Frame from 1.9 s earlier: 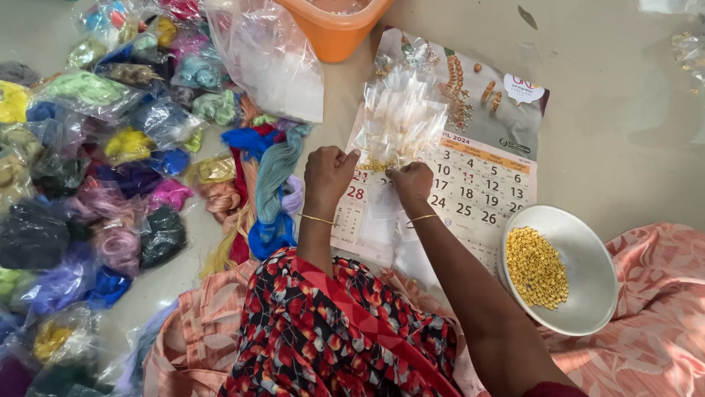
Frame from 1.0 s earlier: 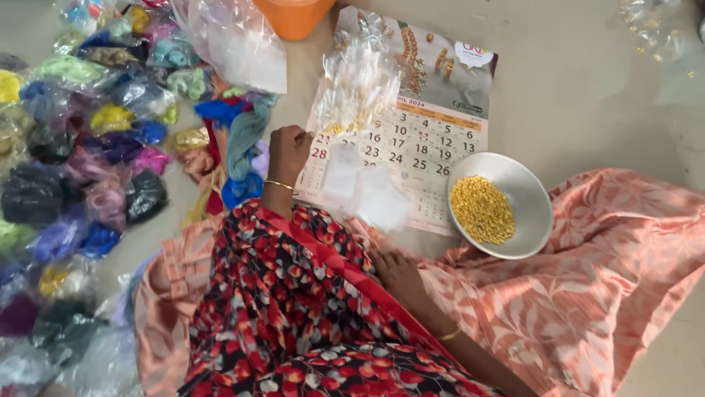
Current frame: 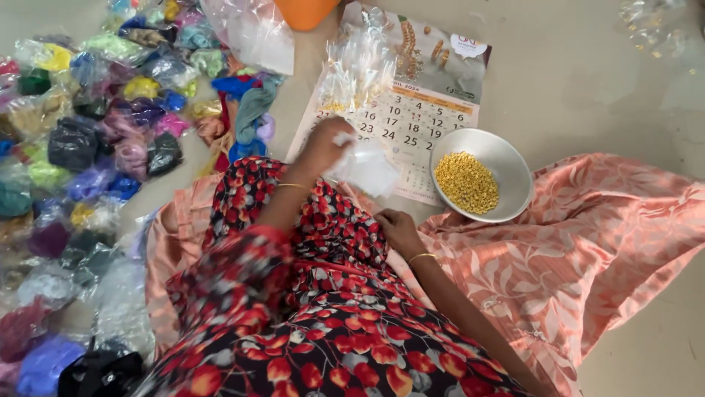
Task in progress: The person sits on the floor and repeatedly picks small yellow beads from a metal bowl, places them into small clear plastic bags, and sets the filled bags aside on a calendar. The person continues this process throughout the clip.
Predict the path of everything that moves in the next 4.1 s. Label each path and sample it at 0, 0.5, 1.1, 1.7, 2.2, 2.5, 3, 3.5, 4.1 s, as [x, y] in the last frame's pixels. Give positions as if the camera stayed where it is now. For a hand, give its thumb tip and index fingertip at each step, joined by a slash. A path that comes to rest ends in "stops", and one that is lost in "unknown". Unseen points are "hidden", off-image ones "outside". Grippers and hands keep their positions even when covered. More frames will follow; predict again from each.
small clear plastic bag: hidden hidden [369, 169] [375, 192] [383, 195] stops
left hand: [346, 138]/[347, 128] [362, 164]/[364, 164] [363, 156]/[363, 156] [371, 177]/[369, 182] [379, 185]/[379, 188] [379, 185]/[377, 192] [378, 189]/[379, 193] [376, 187]/[374, 192] [389, 183]/[376, 180]
right hand: [377, 215]/[378, 216] [379, 215]/[378, 219] [375, 216]/[376, 220] [391, 200]/[390, 195] [393, 199]/[392, 201] [391, 200]/[390, 201] [396, 191]/[395, 200] [392, 198]/[391, 201] [391, 197]/[399, 206]

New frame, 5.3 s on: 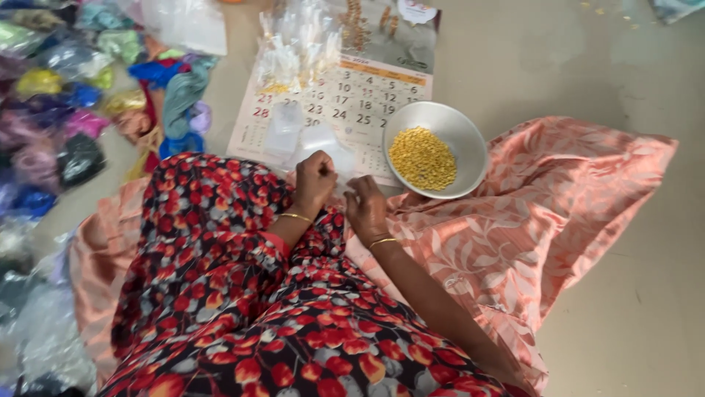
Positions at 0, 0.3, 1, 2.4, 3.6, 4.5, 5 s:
small clear plastic bag: [340, 187] [344, 189] [356, 191] [368, 176] [374, 180] [372, 179] [368, 170]
left hand: [335, 172]/[333, 170] [339, 181]/[336, 176] [345, 192]/[349, 187] [361, 176]/[368, 171] [371, 185]/[370, 181] [377, 190]/[373, 181] [369, 167]/[358, 171]
right hand: [350, 193]/[351, 184] [349, 194]/[349, 189] [357, 199]/[360, 198] [443, 171]/[439, 173] [396, 173]/[389, 159] [383, 173]/[391, 163] [377, 187]/[381, 175]

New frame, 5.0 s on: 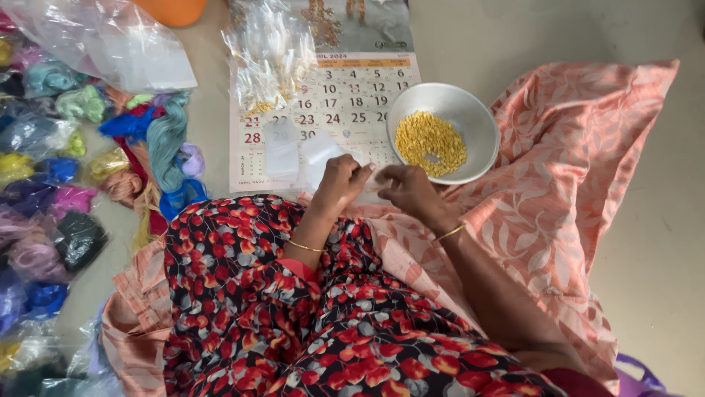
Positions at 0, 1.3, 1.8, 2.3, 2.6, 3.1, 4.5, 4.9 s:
small clear plastic bag: [372, 183] [263, 94] [259, 115] stops
small clear plastic bag: hidden hidden hidden [330, 174] [336, 178] [340, 196] [359, 215] [361, 216]
left hand: [366, 173]/[356, 180] [200, 123]/[204, 124] [215, 124]/[219, 126] [327, 179]/[324, 157] [332, 186]/[325, 173] [328, 184]/[329, 184] [348, 203]/[349, 202] [355, 205]/[349, 216]
right hand: [381, 194]/[382, 180] [295, 97]/[294, 90] [342, 161]/[347, 156] [348, 199]/[350, 178] [368, 211]/[369, 201] [373, 209]/[374, 201] [368, 205]/[363, 207] [370, 211]/[369, 210]

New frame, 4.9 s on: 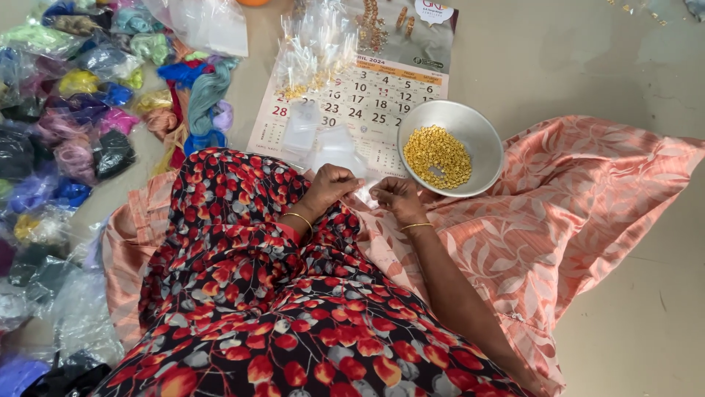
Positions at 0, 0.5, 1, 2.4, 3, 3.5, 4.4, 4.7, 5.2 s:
small clear plastic bag: [365, 193] [364, 185] [369, 183] [370, 185] [353, 180] [370, 176] [431, 153] [437, 153] [438, 150]
left hand: [361, 182]/[354, 191] [353, 169]/[351, 167] [370, 178]/[362, 180] [365, 187]/[361, 186] [346, 179]/[354, 174] [367, 163]/[377, 157] [435, 164]/[433, 149] [429, 155]/[432, 146] [433, 157]/[434, 147]
right hand: [374, 192]/[373, 191] [377, 179]/[387, 194] [361, 190]/[376, 194] [383, 171]/[384, 178] [414, 176]/[416, 159] [430, 169]/[425, 169] [461, 151]/[460, 140] [457, 151]/[460, 141] [460, 144]/[464, 137]

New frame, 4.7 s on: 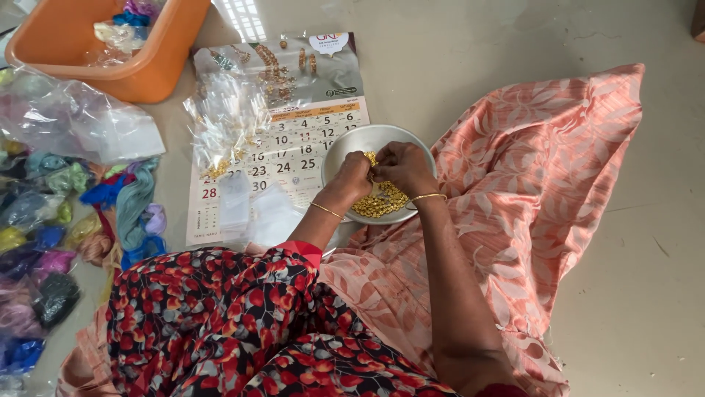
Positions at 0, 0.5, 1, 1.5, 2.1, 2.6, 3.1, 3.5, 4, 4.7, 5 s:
small clear plastic bag: [371, 175] [370, 173] [373, 180] [364, 171] [339, 188] [282, 179] [246, 132] [249, 138] stops
small clear plastic bag: hidden hidden hidden hidden hidden hidden hidden hidden [285, 202] [309, 219] [315, 224]
left hand: [366, 180]/[365, 170] [367, 182]/[365, 172] [370, 168]/[364, 173] [353, 162]/[351, 164] [336, 172]/[333, 166] [178, 161]/[180, 162] [138, 155]/[146, 156] [133, 154]/[143, 154] [207, 146]/[210, 146] [309, 201]/[308, 202] [311, 214]/[306, 218]
right hand: [379, 173]/[379, 163] [377, 166]/[378, 159] [382, 181]/[379, 171] [375, 185]/[376, 181] [358, 188]/[357, 185] [308, 175]/[307, 173] [272, 135]/[271, 134] [286, 145]/[289, 132] [311, 206]/[307, 184] [354, 236]/[354, 236] [341, 234]/[336, 222]

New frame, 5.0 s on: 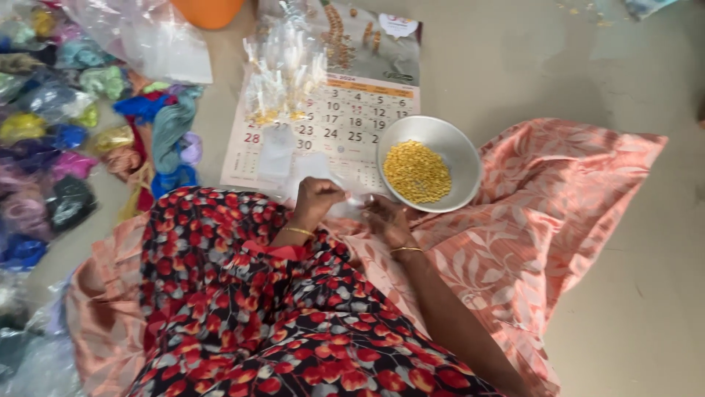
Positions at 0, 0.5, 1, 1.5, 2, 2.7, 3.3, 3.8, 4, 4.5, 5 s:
small clear plastic bag: [349, 205] [364, 203] [357, 210] [364, 204] [363, 212] [369, 209] [364, 207] [360, 207] [360, 203] [361, 208] [352, 207]
left hand: [347, 196]/[339, 197] [357, 198]/[358, 204] [357, 195]/[348, 206] [356, 197]/[359, 199] [358, 208]/[354, 213] [372, 207]/[361, 208] [351, 192]/[349, 202] [353, 187]/[347, 204] [355, 187]/[347, 202] [348, 196]/[353, 200] [342, 202]/[336, 200]
right hand: [366, 220]/[363, 209] [386, 215]/[388, 217] [369, 207]/[365, 201] [374, 208]/[373, 211] [375, 209]/[371, 205] [373, 209]/[376, 210] [380, 205]/[379, 195] [371, 206]/[371, 212] [371, 208]/[369, 211] [378, 203]/[378, 208] [359, 207]/[375, 194]

